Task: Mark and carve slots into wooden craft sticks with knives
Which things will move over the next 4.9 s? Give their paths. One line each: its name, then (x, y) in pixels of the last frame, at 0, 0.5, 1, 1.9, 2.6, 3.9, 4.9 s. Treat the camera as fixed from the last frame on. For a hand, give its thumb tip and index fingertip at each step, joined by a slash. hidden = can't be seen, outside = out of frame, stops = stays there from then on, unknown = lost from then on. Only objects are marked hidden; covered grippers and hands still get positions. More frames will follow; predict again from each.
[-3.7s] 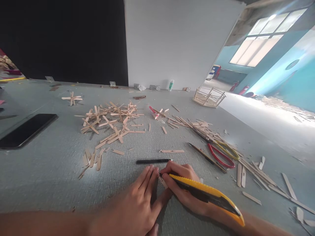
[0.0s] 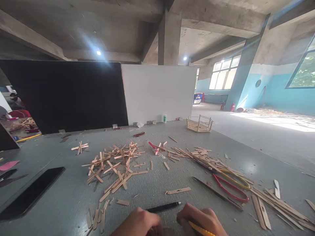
yellow and black utility knife: hidden outside outside outside outside (218, 233) (217, 227)
wooden craft stick: hidden hidden (169, 230) (170, 225) (174, 228) (175, 229) (177, 231)
black pen: (163, 208) (161, 195) stops

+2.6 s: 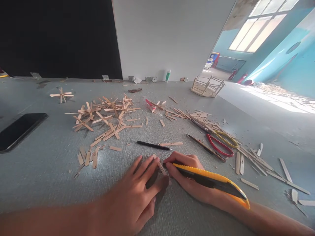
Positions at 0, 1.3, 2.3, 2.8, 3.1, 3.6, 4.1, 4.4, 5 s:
yellow and black utility knife: (209, 180) (205, 177) (205, 173) (205, 175) (205, 174) (205, 174) (204, 178) (208, 182) (214, 184)
left hand: (147, 196)/(169, 178) (160, 199)/(171, 173) (160, 202)/(169, 173) stops
right hand: (167, 163)/(166, 169) (162, 162)/(175, 172) (163, 162)/(172, 172) (163, 161)/(172, 172) (164, 162)/(172, 172) (163, 162)/(172, 172) (161, 161)/(173, 172) (163, 164)/(175, 174) (165, 168)/(178, 178)

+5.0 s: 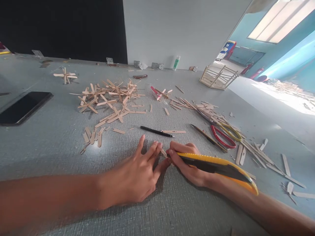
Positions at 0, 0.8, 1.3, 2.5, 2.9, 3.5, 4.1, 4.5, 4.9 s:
yellow and black utility knife: (214, 168) (216, 154) (215, 157) (207, 162) (207, 156) (210, 170) (209, 162) (208, 159) (207, 165)
wooden craft stick: (164, 154) (160, 162) (166, 162) (169, 159) stops
left hand: (158, 182)/(168, 158) (136, 183)/(155, 174) (154, 173)/(168, 165) (162, 181)/(170, 157) (158, 179)/(175, 160) (159, 177)/(172, 158) stops
right hand: (167, 152)/(178, 162) (177, 140)/(177, 150) (175, 144)/(179, 152) (169, 148)/(176, 159) (168, 145)/(176, 157) (168, 149)/(179, 160) (170, 145)/(177, 159) (168, 146)/(177, 157) (167, 146)/(177, 158)

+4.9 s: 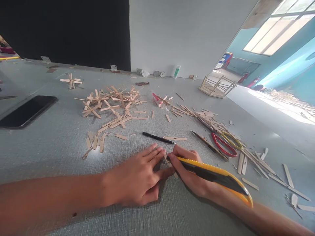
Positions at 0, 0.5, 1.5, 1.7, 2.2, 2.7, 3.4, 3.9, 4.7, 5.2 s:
yellow and black utility knife: (212, 175) (214, 179) (207, 173) (200, 153) (181, 130) (167, 128) stops
wooden craft stick: (170, 165) (170, 166) (169, 164) (169, 166) (170, 167) (169, 164) (171, 165) (162, 162) (164, 154) (163, 157)
slim carving knife: (211, 146) (211, 146) (211, 146) (211, 146) (211, 146) (211, 146) (195, 137) (183, 131) (166, 159) (166, 164)
left hand: (161, 188)/(173, 167) (161, 188)/(172, 167) (158, 185)/(173, 170) (158, 183)/(173, 170) (157, 180)/(172, 170) (157, 180)/(173, 168) (157, 178)/(164, 160) (149, 157)/(152, 163) (157, 151)/(149, 166) (156, 151)/(148, 166)
right hand: (169, 153)/(180, 166) (170, 156)/(181, 169) (179, 144)/(176, 144) (189, 136)/(190, 126) (192, 133)/(202, 118) (189, 137)/(190, 118) (198, 131)/(193, 124) (194, 138)/(190, 140) (190, 167)/(175, 154) (188, 168)/(174, 156)

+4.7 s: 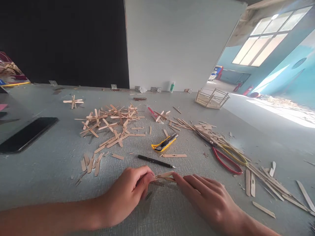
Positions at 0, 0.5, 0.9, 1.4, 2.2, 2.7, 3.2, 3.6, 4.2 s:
wooden craft stick: (162, 176) (161, 180) (160, 183) (159, 181) (160, 178) (158, 176) stops
slim carving knife: (167, 178) (167, 183) (165, 187) (164, 186) (163, 185) (162, 179) (163, 183) (164, 186) hidden
left hand: (154, 172)/(146, 191) (154, 173)/(145, 192) (154, 180)/(143, 193) (153, 177)/(143, 191) (151, 177)/(144, 190) (151, 175)/(143, 190) (152, 175)/(143, 192) (152, 180)/(144, 193) (151, 177)/(143, 191)
right hand: (191, 190)/(174, 175) (189, 192)/(173, 177) (189, 205)/(170, 184) (185, 196)/(167, 180) (185, 201)/(168, 181) (184, 182)/(170, 172) (183, 183)/(167, 173) (179, 205)/(162, 185) (180, 184)/(167, 175)

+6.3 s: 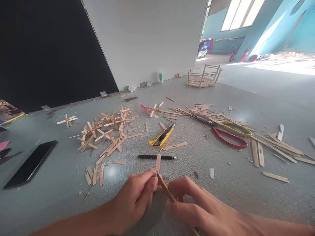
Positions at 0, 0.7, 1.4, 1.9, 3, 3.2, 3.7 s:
wooden craft stick: (157, 172) (159, 167) (161, 167) (165, 170) (160, 176) (154, 176) (150, 172)
slim carving knife: hidden (170, 183) (172, 194) (172, 195) (168, 179) (165, 177) (167, 175)
left hand: (158, 177)/(160, 194) (156, 175)/(154, 192) (152, 176)/(155, 186) (154, 178)/(156, 190) (167, 192)/(164, 179) (164, 181)/(155, 177) (162, 174)/(153, 171)

